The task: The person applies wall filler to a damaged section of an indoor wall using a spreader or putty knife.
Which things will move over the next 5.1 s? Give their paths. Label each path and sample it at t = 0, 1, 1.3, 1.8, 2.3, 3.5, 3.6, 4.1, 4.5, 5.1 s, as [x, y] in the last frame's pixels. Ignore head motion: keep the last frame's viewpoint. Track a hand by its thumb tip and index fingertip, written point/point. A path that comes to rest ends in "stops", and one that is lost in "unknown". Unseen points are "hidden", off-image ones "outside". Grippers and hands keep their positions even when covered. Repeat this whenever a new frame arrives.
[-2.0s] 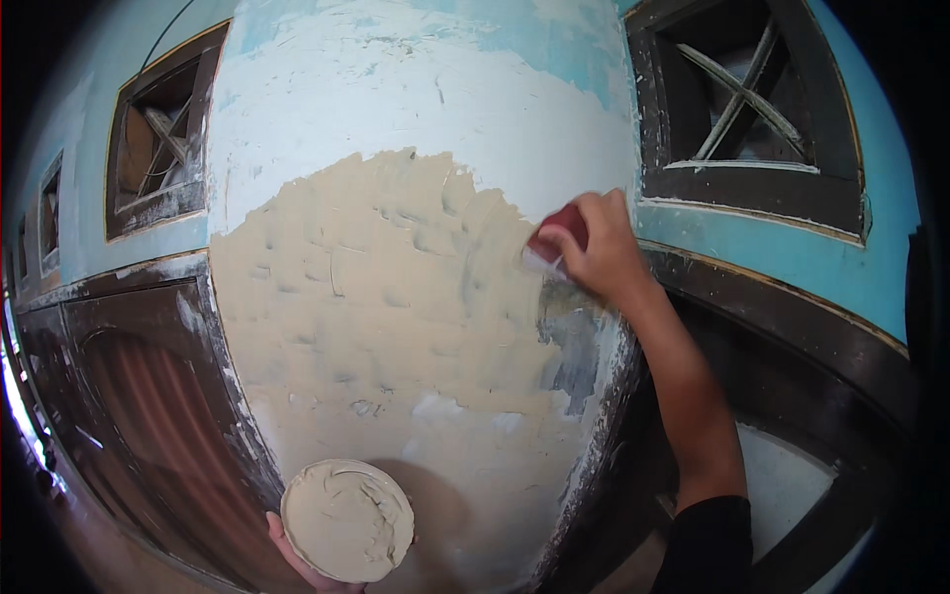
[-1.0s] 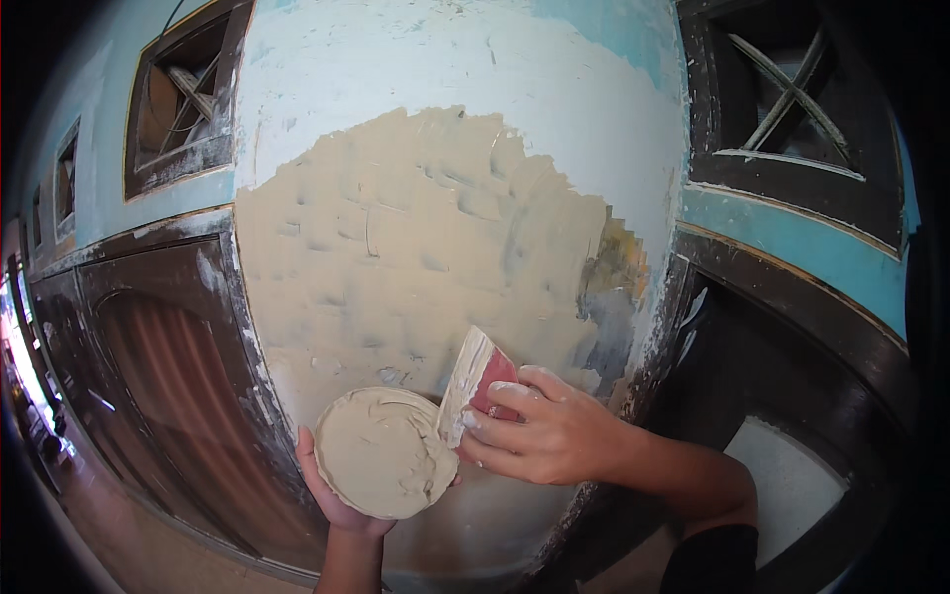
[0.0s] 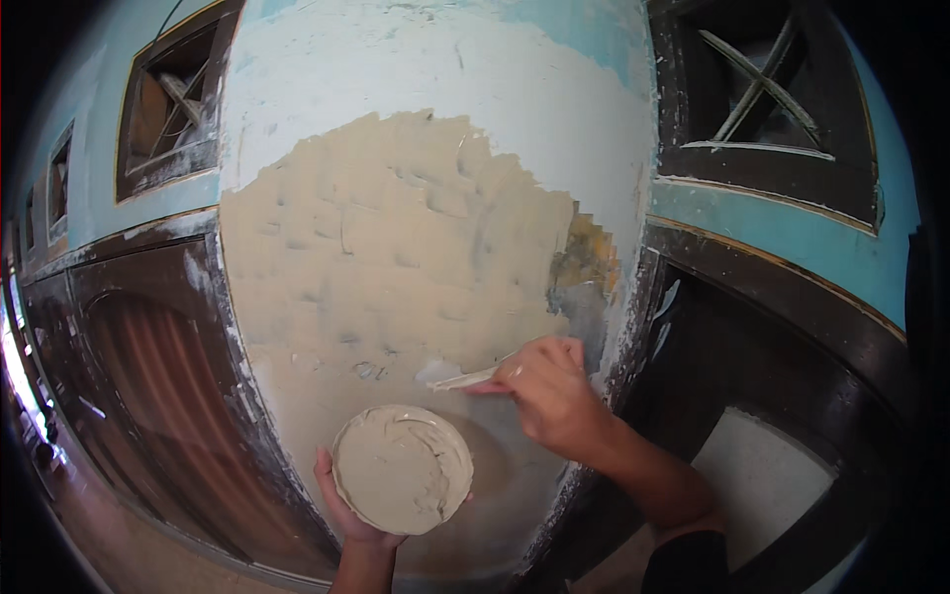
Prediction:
round tub of beige wall filler: [402, 469] [362, 450] [347, 452] [330, 462] [316, 466] [301, 462] [302, 462] [314, 468] [324, 472] [319, 476]
red plastic putty spreader: [475, 382] [605, 230] [599, 228] [595, 221] [599, 202] [376, 414] [376, 415] [368, 415] [377, 420] [602, 298]
left hand: [317, 447]/[391, 414] [273, 425]/[347, 392] [263, 424]/[335, 392] [253, 438]/[319, 406] [243, 442]/[313, 411] [220, 429]/[304, 402] [221, 429]/[306, 402] [233, 432]/[312, 405] [244, 436]/[320, 411] [243, 446]/[317, 419]
right hand: [515, 389]/[501, 376] [620, 216]/[626, 205] [616, 216]/[618, 204] [588, 209]/[609, 196] [594, 188]/[617, 183] [408, 454]/[377, 450] [404, 460]/[374, 457] [409, 457]/[365, 450] [421, 446]/[381, 439] [595, 292]/[620, 274]

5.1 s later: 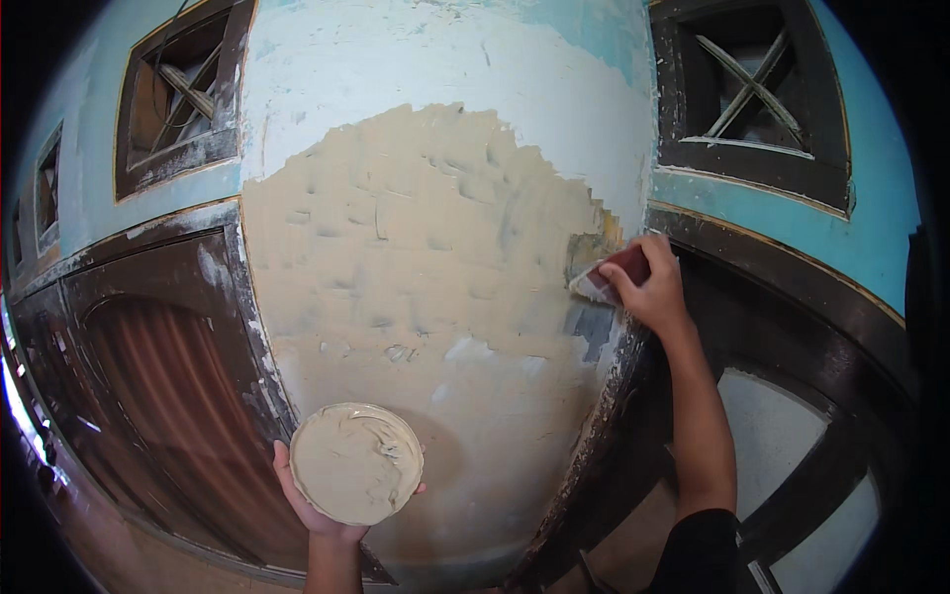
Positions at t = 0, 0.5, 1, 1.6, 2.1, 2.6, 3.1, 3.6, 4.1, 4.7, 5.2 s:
round tub of beige wall filler: [356, 463] [366, 458] [364, 455] [351, 469] [375, 463] [390, 451] [401, 450] [422, 447] [406, 439] [417, 432] hidden
red plastic putty spreader: [610, 275] [594, 249] [603, 217] [586, 262] [508, 338] [465, 399] [455, 407] [531, 347] [619, 270] [605, 232] [604, 218]
left hand: [274, 442]/[351, 406] [282, 442]/[360, 403] [281, 431]/[359, 393] [267, 452]/[341, 411] [289, 444]/[366, 406] [304, 427]/[385, 393] [320, 424]/[392, 395] [348, 415]/[423, 392] [332, 409]/[407, 383] [335, 407]/[405, 377] unknown
right hand: [603, 270]/[625, 253] [585, 244]/[605, 223] [600, 203]/[624, 190] [575, 268]/[588, 243] [547, 335]/[533, 326] [494, 445]/[470, 436] [490, 430]/[463, 422] [547, 341]/[548, 334] [627, 262]/[635, 253] [620, 221]/[602, 216] [613, 201]/[610, 199]

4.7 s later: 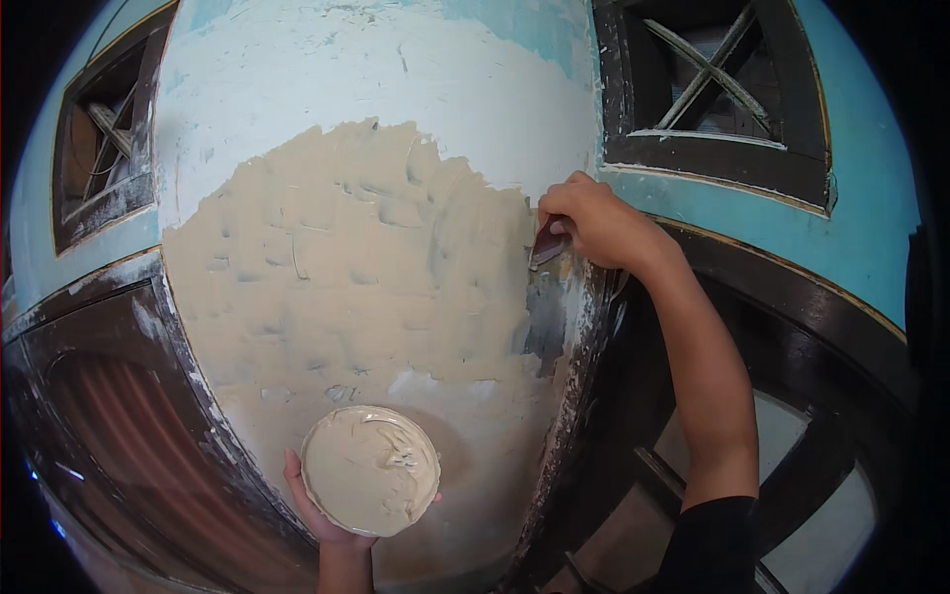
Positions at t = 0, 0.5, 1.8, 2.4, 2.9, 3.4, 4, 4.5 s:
round tub of beige wall filler: [371, 471] hidden [342, 497] [359, 486] [356, 494] [368, 488] [385, 483] [401, 479]
red plastic putty spreader: [549, 242] [547, 227] [536, 251] [438, 357] [382, 481] [401, 488] [421, 479] [436, 403]
right hand: [565, 230]/[544, 226] [556, 208]/[552, 206] [548, 233]/[542, 229] [483, 360]/[457, 344] [456, 480]/[387, 496] [472, 479]/[408, 496] [489, 467]/[428, 485] [457, 411]/[442, 387]

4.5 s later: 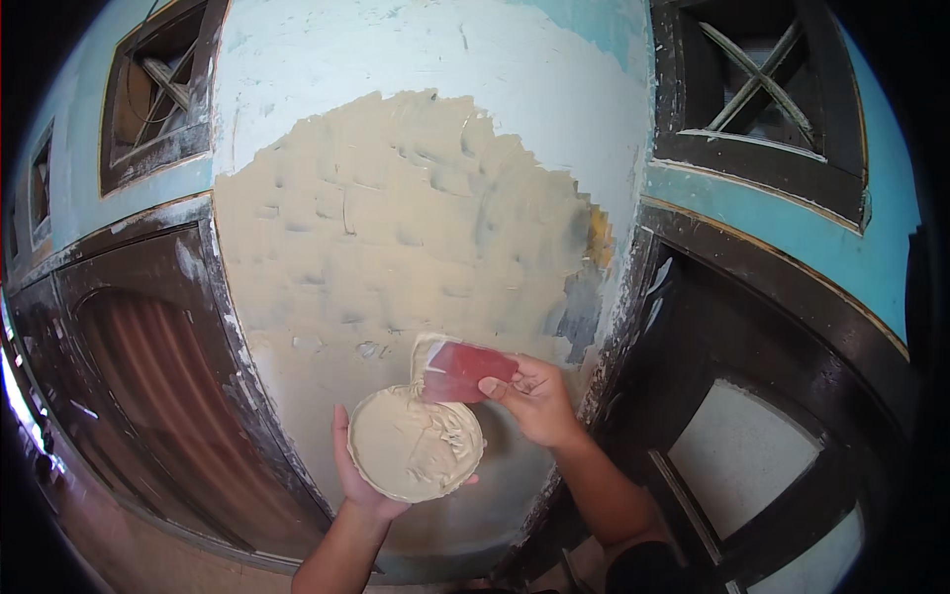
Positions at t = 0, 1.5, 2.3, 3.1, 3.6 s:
round tub of beige wall filler: [416, 443] [390, 452] [368, 459] [369, 458] [361, 453]
red plastic putty spreader: [463, 371] [581, 267] [586, 275] [587, 268] [592, 230]
left hand: [333, 406]/[425, 388] [319, 421]/[396, 402] [296, 429]/[374, 411] [300, 430]/[383, 411] [288, 422]/[369, 403]
right hand: [482, 382]/[471, 356] [569, 316]/[567, 275] [588, 323]/[578, 291] [578, 311]/[569, 281] [589, 281]/[576, 245]

